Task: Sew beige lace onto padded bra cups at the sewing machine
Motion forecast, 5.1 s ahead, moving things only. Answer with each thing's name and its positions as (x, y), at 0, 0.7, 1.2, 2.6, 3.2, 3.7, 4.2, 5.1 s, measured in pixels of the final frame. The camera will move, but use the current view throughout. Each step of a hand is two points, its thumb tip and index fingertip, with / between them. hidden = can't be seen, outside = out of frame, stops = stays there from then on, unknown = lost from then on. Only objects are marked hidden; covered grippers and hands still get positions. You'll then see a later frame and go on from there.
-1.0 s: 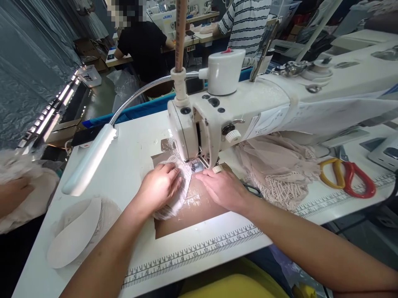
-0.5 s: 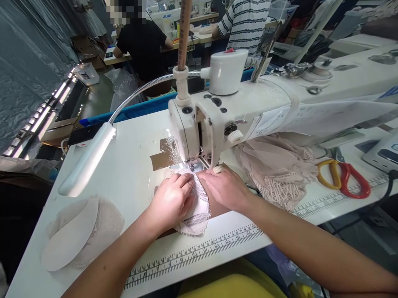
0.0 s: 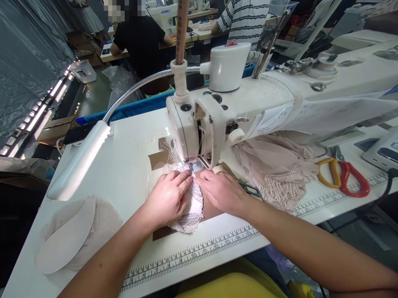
beige padded bra cup with lace: (185, 201) (174, 197) (174, 201) (176, 196) (176, 195) (177, 192) (173, 183) (170, 174)
left hand: (185, 193)/(193, 177) (152, 184)/(149, 197) (174, 191)/(175, 179) (162, 191)/(161, 185) (192, 195)/(196, 184) (190, 191)/(193, 176) (182, 186)/(193, 177) (186, 183)/(193, 175)
right hand: (203, 184)/(197, 185) (198, 209)/(198, 207) (197, 210)/(193, 204) (207, 189)/(199, 190) (203, 185)/(198, 186) (203, 183)/(195, 180) (203, 182)/(194, 178) (203, 183)/(196, 182)

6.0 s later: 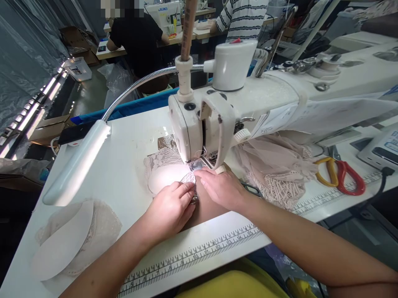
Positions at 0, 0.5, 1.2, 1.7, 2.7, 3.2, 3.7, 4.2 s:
left hand: (193, 203)/(198, 194) (185, 191)/(189, 190) (182, 187)/(182, 194) (186, 189)/(191, 190) (192, 185)/(193, 180) (182, 200)/(191, 190) (187, 198)/(190, 198) (188, 188)/(195, 181)
right hand: (204, 179)/(195, 175) (203, 185)/(196, 185) (200, 190)/(192, 188) (198, 195)/(195, 194) (203, 181)/(194, 176) (205, 180)/(196, 177) (202, 188)/(193, 187) (202, 193)/(195, 193)

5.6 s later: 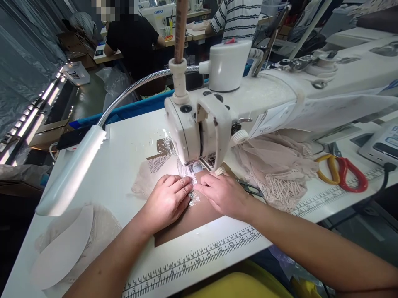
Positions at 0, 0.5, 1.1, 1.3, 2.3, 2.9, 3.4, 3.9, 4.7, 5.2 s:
beige padded bra cup with lace: (160, 178) (158, 175) (148, 169) (138, 173) stops
beige padded bra cup with lace: (71, 248) (71, 248) (71, 248) (71, 248) (154, 269) (186, 209) (195, 213) (192, 212) (183, 205) (181, 203)
left hand: (190, 195)/(196, 186) (184, 184)/(188, 174) (165, 172)/(167, 161) (158, 172)/(159, 161) (142, 255)/(148, 227) (180, 182)/(181, 173) (188, 191)/(192, 186) (191, 198)/(191, 177) (186, 195)/(192, 182) (191, 200)/(194, 188)
right hand: (205, 189)/(197, 188) (204, 184)/(193, 179) (203, 185)/(193, 182) (202, 185)/(193, 182) (204, 191)/(195, 190) (201, 202)/(209, 205) (202, 191)/(205, 196) (199, 190)/(195, 181) (207, 180)/(198, 178) (207, 183)/(198, 184)

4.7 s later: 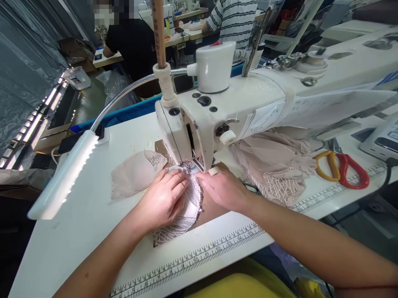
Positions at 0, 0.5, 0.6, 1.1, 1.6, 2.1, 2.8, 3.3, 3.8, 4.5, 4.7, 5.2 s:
beige padded bra cup with lace: (180, 205) (179, 204) (178, 203) (175, 200) (173, 197) (172, 196) (170, 190) (169, 185) (167, 182) (168, 181) (168, 180) (167, 178)
left hand: (183, 195)/(189, 183) (188, 200)/(191, 188) (188, 200)/(191, 188) (181, 191)/(186, 180) (184, 197)/(194, 184) (184, 195)/(194, 180) (183, 187)/(192, 177) (183, 185)/(189, 175) (184, 194)/(192, 181) (185, 192)/(192, 181) stops
right hand: (204, 180)/(196, 178) (204, 183)/(195, 184) (204, 184)/(196, 186) (203, 181)/(192, 180) (203, 180)/(193, 180) (200, 181)/(191, 180) (201, 182)/(195, 183) (200, 182)/(192, 180) (201, 185)/(192, 184) (204, 187)/(195, 188) (203, 189)/(196, 189) (205, 192)/(193, 191)

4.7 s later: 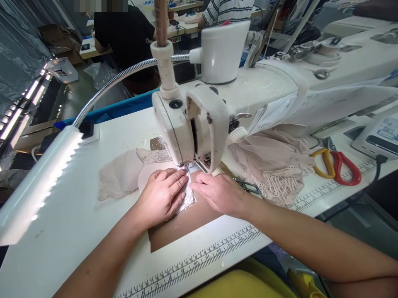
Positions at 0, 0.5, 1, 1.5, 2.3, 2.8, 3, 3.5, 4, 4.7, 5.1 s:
beige padded bra cup with lace: (165, 180) (164, 178) (164, 177) (162, 173) (158, 169) (164, 184) (165, 185) (166, 186) (165, 184) (161, 180) (155, 173)
left hand: (184, 192)/(190, 179) (184, 192)/(188, 176) (184, 194)/(190, 180) (182, 189)/(191, 180) (179, 185)/(182, 173) (184, 195)/(182, 190) (184, 194)/(184, 187) (186, 194)/(189, 184) (186, 191)/(188, 180) (179, 191)/(188, 181) (173, 183)/(183, 174)
right hand: (203, 189)/(194, 190) (205, 193)/(192, 192) (204, 196)/(196, 197) (204, 185)/(192, 182) (204, 181)/(192, 179) (207, 185)/(195, 184) (200, 194)/(193, 193) (201, 196)/(203, 200) (199, 192)/(201, 196) (202, 191)/(196, 190) (201, 187)/(192, 185)

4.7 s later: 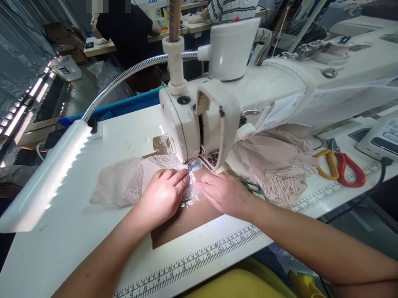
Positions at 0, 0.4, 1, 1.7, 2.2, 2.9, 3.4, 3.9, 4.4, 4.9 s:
beige padded bra cup with lace: (164, 177) (157, 171) (149, 172) (183, 224) (183, 226) (184, 243) (188, 242) (189, 238) stops
dark metal thread snips: (251, 187) (251, 187) hidden hidden (210, 194) (190, 204) (189, 202) (193, 201) (192, 199) (190, 196)
left hand: (181, 188)/(191, 179) (175, 181)/(185, 172) (173, 177)/(177, 167) (177, 210)/(174, 182) (181, 198)/(179, 196) (186, 209)/(172, 219) (182, 215)/(185, 207) (179, 208)/(178, 204) (180, 206)/(180, 197) (184, 202)/(182, 206)
right hand: (204, 189)/(198, 188) (203, 185)/(194, 183) (218, 184)/(210, 182) (239, 180)/(234, 179) (212, 193)/(195, 183) (189, 205)/(179, 202) (188, 206)/(183, 199) (192, 201)/(193, 204) (193, 200)/(190, 200) (193, 194)/(185, 189)

